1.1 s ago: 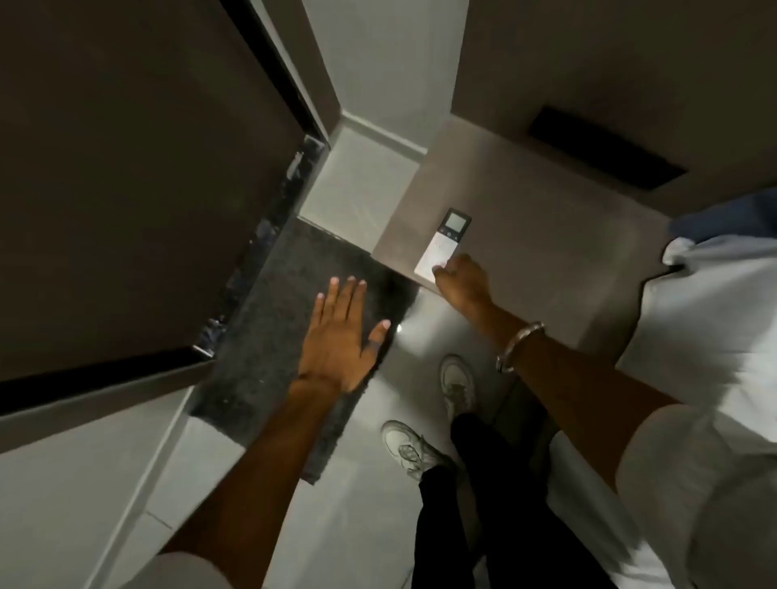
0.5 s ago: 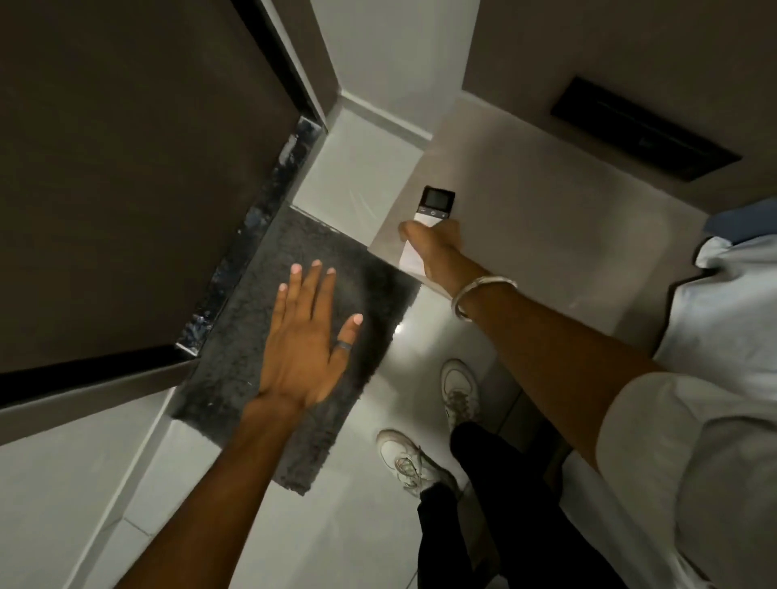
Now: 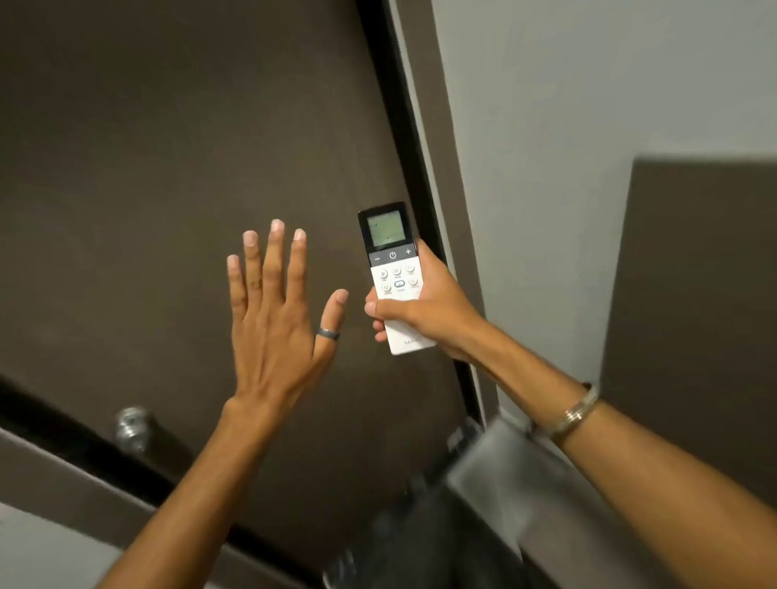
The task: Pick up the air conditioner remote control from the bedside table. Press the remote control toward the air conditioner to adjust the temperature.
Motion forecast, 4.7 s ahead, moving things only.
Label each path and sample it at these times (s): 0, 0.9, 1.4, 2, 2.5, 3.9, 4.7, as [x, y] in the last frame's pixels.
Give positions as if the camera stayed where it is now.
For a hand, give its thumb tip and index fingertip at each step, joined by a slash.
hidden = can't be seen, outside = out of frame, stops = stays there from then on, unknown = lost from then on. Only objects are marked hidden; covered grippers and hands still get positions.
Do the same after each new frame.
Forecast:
white air conditioner remote with black display: [397, 279] outside outside outside outside outside outside
right hand: [367, 309]/[381, 266] outside outside unknown

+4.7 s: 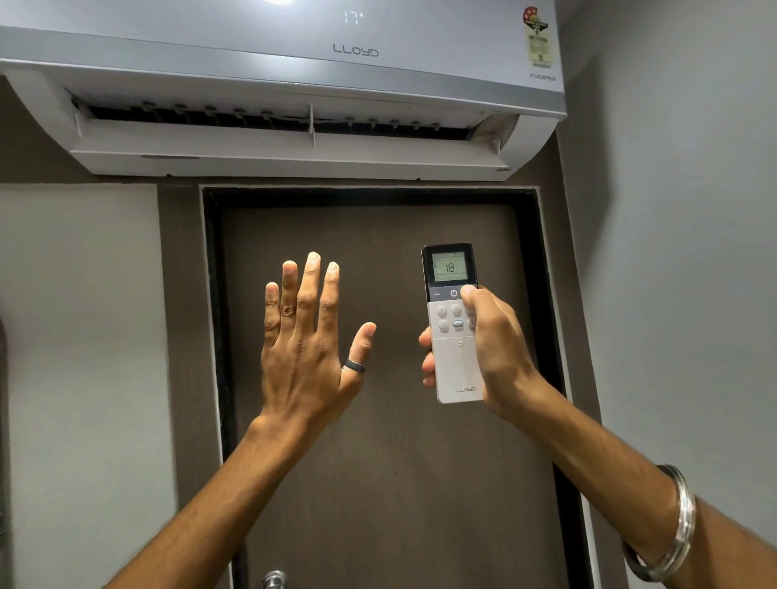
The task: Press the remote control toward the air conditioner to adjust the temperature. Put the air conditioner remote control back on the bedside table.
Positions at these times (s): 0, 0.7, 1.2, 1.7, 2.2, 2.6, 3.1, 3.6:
white air conditioner remote with black display: [456, 323] [454, 329] [458, 325] [462, 322] [470, 324] [523, 494] outside outside
left hand: [367, 321]/[325, 262] [363, 324]/[319, 266] [370, 322]/[326, 264] [373, 322]/[331, 263] [383, 326]/[342, 268] [461, 508]/[424, 442] outside outside
right hand: [464, 289]/[436, 310] [461, 295]/[440, 316] [468, 290]/[446, 312] [472, 287]/[450, 308] [444, 299]/[454, 304] [504, 476]/[520, 476] outside outside

